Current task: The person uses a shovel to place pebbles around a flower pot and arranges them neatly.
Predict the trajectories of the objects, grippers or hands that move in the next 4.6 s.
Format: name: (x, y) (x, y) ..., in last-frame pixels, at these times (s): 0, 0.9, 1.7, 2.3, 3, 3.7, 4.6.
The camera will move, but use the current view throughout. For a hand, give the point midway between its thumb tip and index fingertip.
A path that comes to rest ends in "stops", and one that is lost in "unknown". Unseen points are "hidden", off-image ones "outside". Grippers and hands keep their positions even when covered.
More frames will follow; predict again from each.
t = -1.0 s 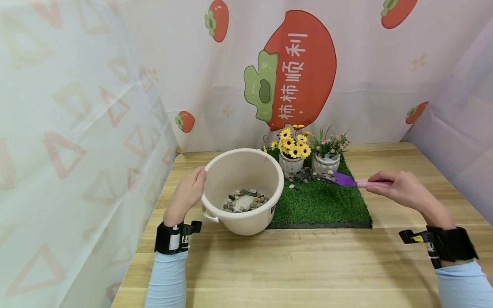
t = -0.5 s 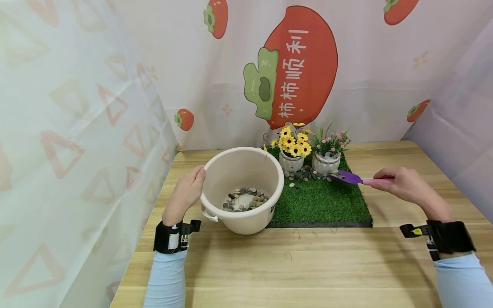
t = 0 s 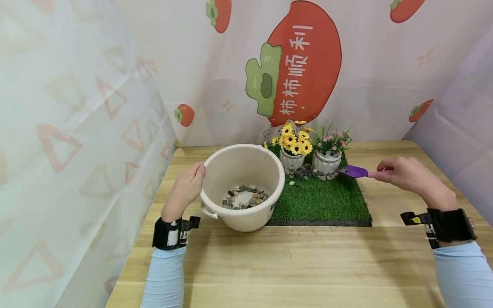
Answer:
purple shovel with pink handle: (367, 174) (380, 174) (391, 178) (392, 184) (388, 189) stops
left hand: (202, 163) (202, 163) (203, 163) (203, 164) (202, 165) (194, 166) (192, 169)
right hand: (371, 176) (386, 178) (396, 183) (395, 188) (390, 193) (313, 159) (267, 155)

